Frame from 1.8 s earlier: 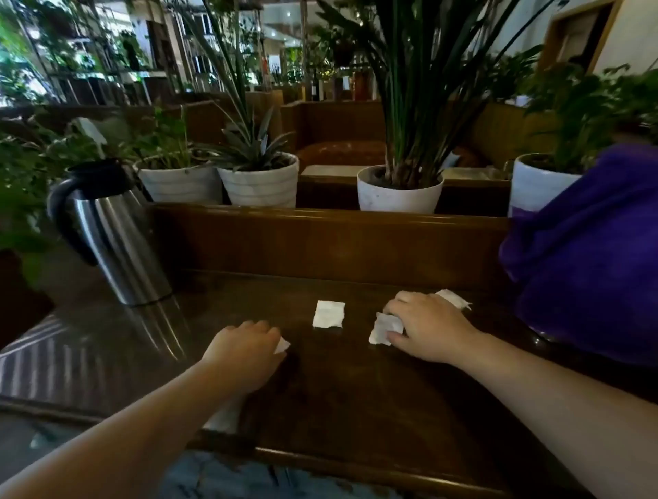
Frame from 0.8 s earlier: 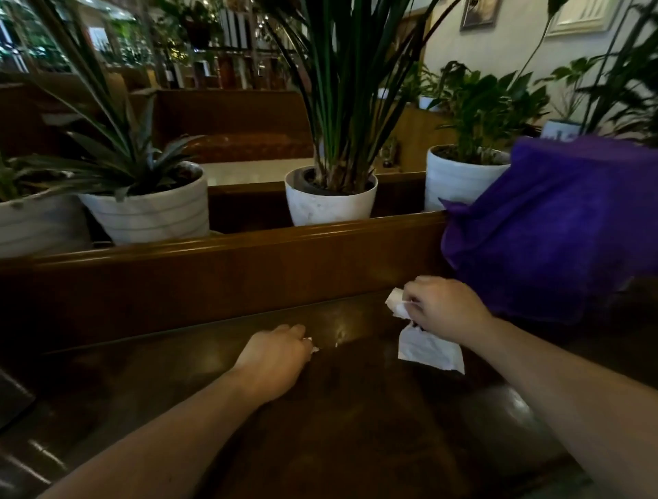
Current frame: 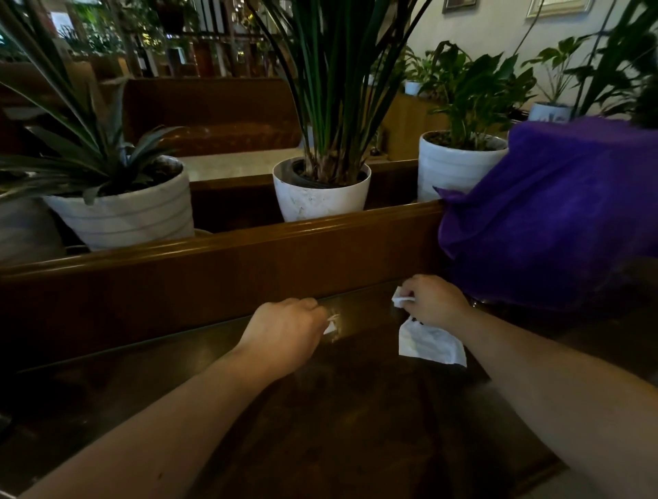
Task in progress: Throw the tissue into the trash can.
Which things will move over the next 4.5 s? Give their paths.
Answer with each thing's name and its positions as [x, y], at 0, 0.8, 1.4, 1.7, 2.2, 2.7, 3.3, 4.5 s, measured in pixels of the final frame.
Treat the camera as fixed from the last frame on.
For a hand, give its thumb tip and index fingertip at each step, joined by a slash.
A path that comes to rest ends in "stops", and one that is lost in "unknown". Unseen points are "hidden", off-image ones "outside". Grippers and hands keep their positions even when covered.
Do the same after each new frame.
small white tissue piece: [330, 326] [405, 337] [511, 379] [632, 485] outside outside outside hidden
large white tissue piece: [431, 344] [434, 339] [550, 373] outside outside outside hidden hidden
left hand: [329, 322]/[333, 313] [412, 331]/[408, 321] [528, 377]/[512, 362] outside/[619, 474] outside outside outside outside
right hand: [401, 300]/[399, 301] [446, 352]/[437, 347] [557, 390]/[545, 384] outside outside outside outside outside

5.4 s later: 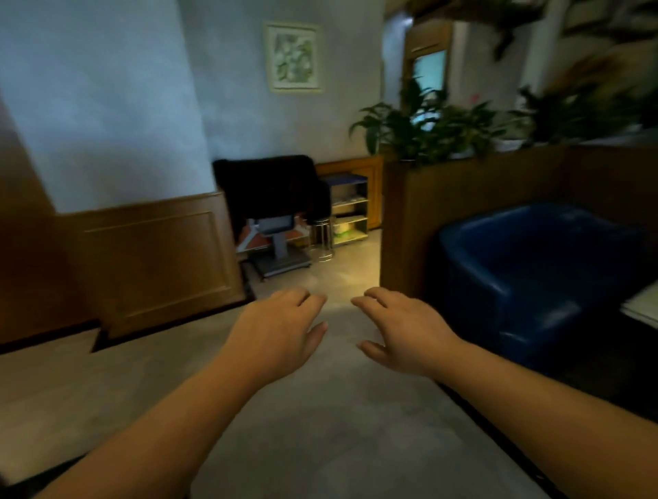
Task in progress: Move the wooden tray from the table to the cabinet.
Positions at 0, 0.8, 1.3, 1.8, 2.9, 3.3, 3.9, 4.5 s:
left hand: [329, 322]/[329, 293] [651, 250]/[653, 238] outside outside outside outside outside outside
right hand: [355, 342]/[350, 294] outside outside outside outside outside outside outside

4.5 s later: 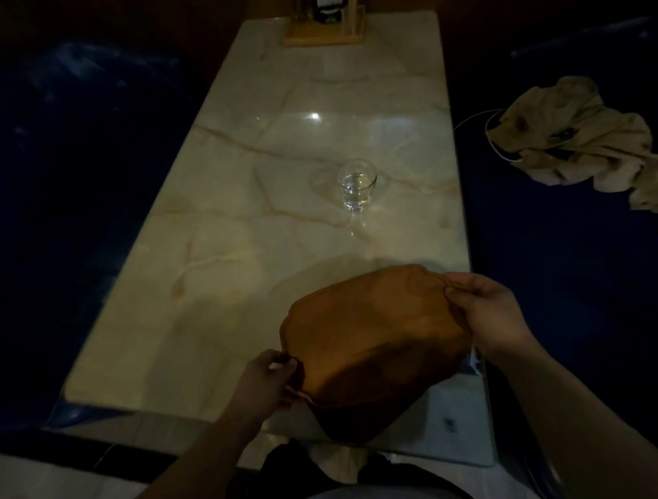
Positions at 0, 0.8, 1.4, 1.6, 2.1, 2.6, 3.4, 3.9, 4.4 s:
brown wooden tray: [375, 335] [376, 357] [375, 359] [375, 354] [366, 340] [360, 336] outside hidden hidden
left hand: [296, 358]/[292, 362] [316, 392]/[310, 413] [323, 411]/[303, 399] [319, 394]/[297, 381] [293, 345]/[291, 340] [282, 327]/[279, 323] outside unknown
right hand: [444, 289]/[438, 278] [421, 290]/[418, 283] [410, 293]/[408, 283] [415, 301]/[419, 282] [434, 304]/[430, 307] [435, 316]/[428, 329] outside unknown

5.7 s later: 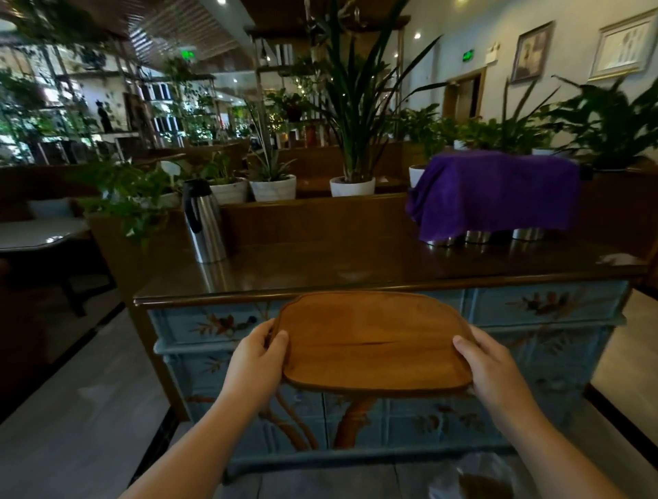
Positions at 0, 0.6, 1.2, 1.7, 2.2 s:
brown wooden tray: [372, 341] [320, 256] [315, 247] [320, 248] [321, 251]
left hand: [285, 329]/[284, 317] [272, 255]/[275, 259] [280, 244]/[278, 247] [286, 248]/[283, 249] [288, 251]/[282, 253]
right hand: [453, 330]/[443, 321] [361, 244]/[361, 245] [340, 239]/[347, 240] [343, 240]/[350, 242] [346, 242]/[355, 243]

